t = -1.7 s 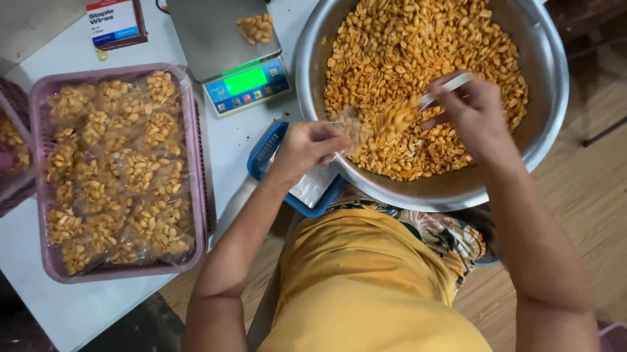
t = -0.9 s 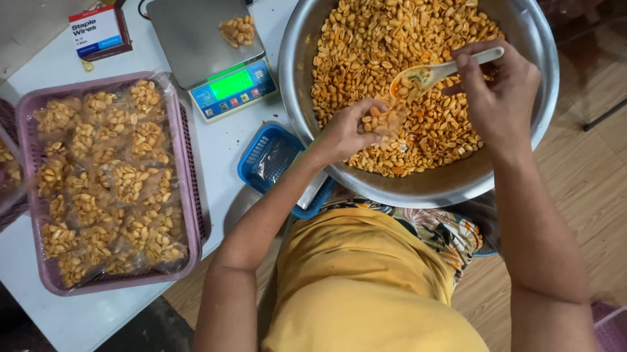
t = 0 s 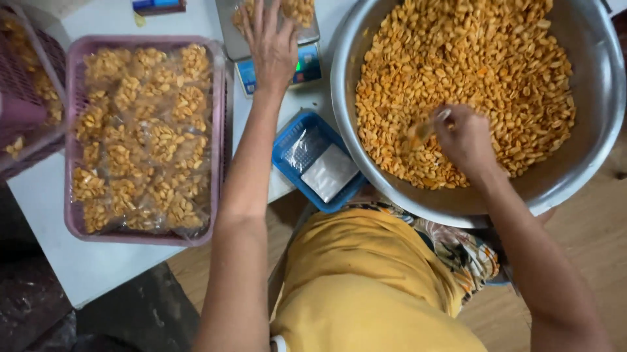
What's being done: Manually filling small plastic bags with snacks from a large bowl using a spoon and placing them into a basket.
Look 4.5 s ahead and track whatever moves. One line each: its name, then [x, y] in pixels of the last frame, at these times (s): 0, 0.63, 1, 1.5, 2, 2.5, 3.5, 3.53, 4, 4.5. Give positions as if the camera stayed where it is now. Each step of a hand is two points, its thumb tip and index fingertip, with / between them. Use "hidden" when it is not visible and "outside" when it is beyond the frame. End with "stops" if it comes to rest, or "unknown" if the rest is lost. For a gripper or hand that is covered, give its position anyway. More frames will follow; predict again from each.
white plastic spoon: [427, 127] [489, 94] [481, 97] [455, 125] [412, 117] [424, 117] [481, 89] [479, 92] [455, 115] [442, 128]
small clear snack bag: [298, 10] [400, 128] [391, 146] [122, 158] hidden hidden hidden hidden hidden hidden
small clear snack bag: [247, 18] [241, 16] [241, 16] [241, 16] [241, 16] [241, 16] [241, 16] [241, 16] [243, 11] [324, 78]
small clear snack bag: hidden hidden hidden hidden hidden [331, 151] [390, 118] [380, 96] outside outside
left hand: [285, 28]/[293, 8] [400, 147]/[408, 107] [388, 140]/[392, 139] [165, 135]/[152, 131] [321, 158]/[316, 154] [334, 140]/[336, 140] [389, 100]/[390, 106] [379, 80]/[382, 84] [249, 44]/[251, 11] [309, 55]/[335, 70]
right hand: [444, 116]/[437, 115] [513, 86]/[509, 85] [507, 101]/[500, 93] [478, 119]/[473, 113] [415, 116]/[412, 114] [441, 105]/[437, 106] [504, 76]/[499, 81] [502, 79]/[497, 84] [470, 101]/[465, 105] [455, 118]/[452, 117]

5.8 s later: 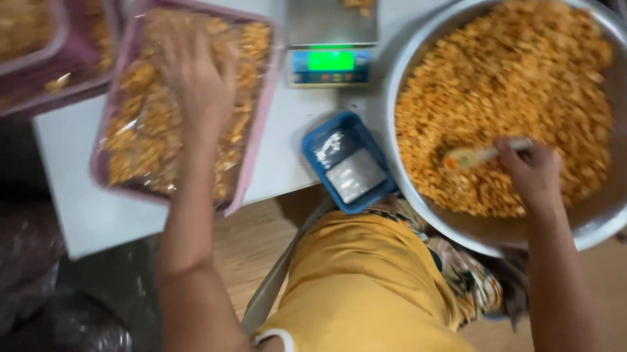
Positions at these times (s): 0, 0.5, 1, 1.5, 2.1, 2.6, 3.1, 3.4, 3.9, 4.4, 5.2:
white plastic spoon: [484, 154] [442, 123] [483, 139] [498, 130] [509, 143] [562, 126] [499, 163] [493, 164] [497, 160] [500, 160] [484, 169]
small clear snack bag: [359, 5] [359, 5] [359, 5] [359, 5] [359, 5] [359, 5] [359, 5] [362, 11] [465, 158] [467, 163] outside
small clear snack bag: hidden hidden [394, 147] [456, 150] [449, 149] [464, 143] [302, 3] outside stops
left hand: [233, 51]/[208, 26] [351, 160]/[342, 164] [398, 147]/[396, 147] [450, 158]/[463, 134] [440, 162]/[455, 137] [459, 131]/[459, 132] [327, 27]/[340, 4] outside [464, 154]/[472, 134] [472, 149]/[474, 149] [353, 15]/[359, 11]
right hand: [500, 140]/[501, 156] [446, 122]/[446, 121] [501, 130]/[495, 130] [513, 137]/[506, 134] [536, 143]/[528, 140] [588, 125]/[584, 123] [516, 161]/[517, 154] [508, 161]/[508, 156] [507, 162]/[504, 155] [504, 162]/[501, 157] [500, 163]/[497, 161]

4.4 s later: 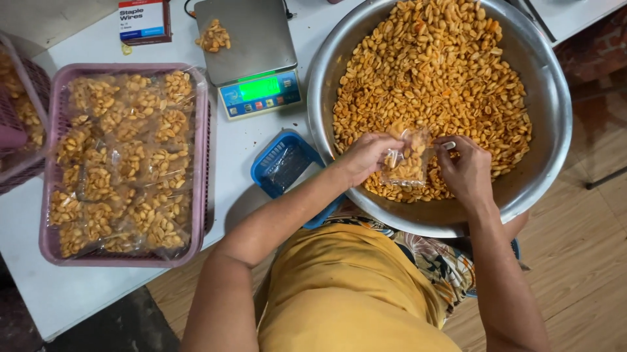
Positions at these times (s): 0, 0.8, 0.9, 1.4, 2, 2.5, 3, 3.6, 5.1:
white plastic spoon: [435, 147] [423, 159] [424, 159] [423, 158] [429, 154] [422, 163] [412, 144] [357, 117] [441, 122]
small clear snack bag: [407, 156] [266, 30] [263, 34] stops
small clear snack bag: [214, 37] [214, 37] [207, 41] [274, 53] [396, 159] [165, 67] hidden hidden hidden
left hand: [405, 143]/[409, 143] [269, 44]/[273, 40] [242, 54]/[243, 22] [255, 44]/[261, 42] [399, 136]/[411, 144] [176, 86]/[187, 78] [145, 103]/[121, 99] [290, 173]/[293, 176] [300, 43]/[308, 50]
right hand: [439, 148]/[435, 144] [434, 150]/[432, 148] [434, 152]/[433, 149] [431, 152]/[430, 148] [436, 153]/[434, 150] [432, 152]/[431, 150] [418, 127]/[433, 143] [363, 115]/[360, 117] [459, 114]/[453, 117]

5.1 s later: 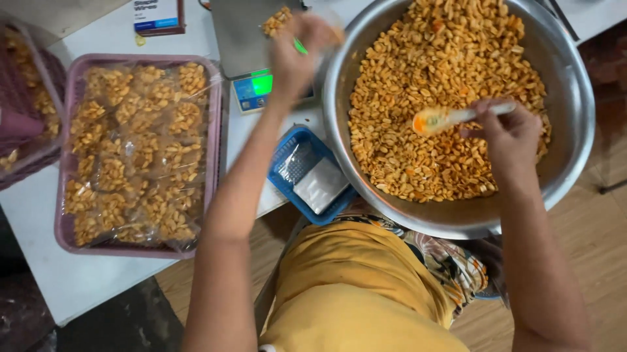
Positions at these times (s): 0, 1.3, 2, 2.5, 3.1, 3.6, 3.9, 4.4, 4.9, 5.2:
white plastic spoon: [460, 115] [441, 153] [437, 156] [434, 158] [432, 141] [425, 147] [444, 121] [458, 113] [426, 149] [423, 154]
small clear snack bag: [277, 22] [406, 150] [427, 180] [97, 112] hidden hidden hidden hidden hidden hidden
small clear snack bag: [325, 34] [242, 33] stops
small clear snack bag: hidden hidden hidden hidden hidden [327, 172] [375, 151] [394, 144] [285, 29] [278, 29]
left hand: [320, 30]/[327, 38] [406, 132]/[416, 130] [428, 154]/[438, 160] [130, 133]/[125, 112] [318, 172]/[309, 165] [325, 159]/[329, 153] [372, 157]/[375, 151] [393, 139]/[395, 135] [271, 60]/[272, 25] [233, 35]/[237, 35]
right hand: [480, 108]/[473, 111] [444, 156]/[440, 150] [446, 157]/[443, 149] [445, 148]/[446, 149] [434, 136]/[430, 136] [435, 138]/[431, 140] [462, 113]/[456, 113] [467, 116]/[465, 110] [435, 145]/[430, 141] [430, 150]/[426, 144]

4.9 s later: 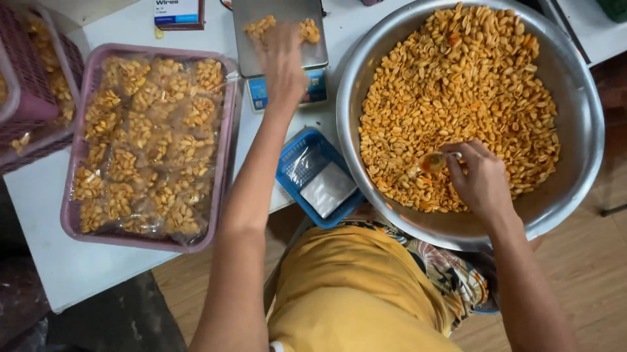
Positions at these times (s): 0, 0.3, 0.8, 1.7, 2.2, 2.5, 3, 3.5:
white plastic spoon: [440, 158] [436, 162] [439, 167] [435, 163] [409, 149] [417, 152] [427, 135] [426, 166]
small clear snack bag: [261, 28] [264, 37] [396, 155] [152, 196] hidden hidden hidden hidden
small clear snack bag: hidden hidden hidden hidden hidden [307, 156] [399, 157] [404, 150]
left hand: [290, 61]/[295, 26] [257, 34]/[261, 34] [401, 145]/[405, 134] [182, 183]/[144, 168] [321, 173]/[317, 170] [312, 157]/[319, 150] [401, 164]/[401, 142] [399, 164]/[412, 136]
right hand: [449, 155]/[444, 150] [444, 159]/[439, 153] [445, 166]/[442, 159] [444, 157]/[442, 155] [415, 148]/[411, 145] [428, 145]/[426, 146] [447, 135]/[444, 133] [438, 162]/[428, 166]

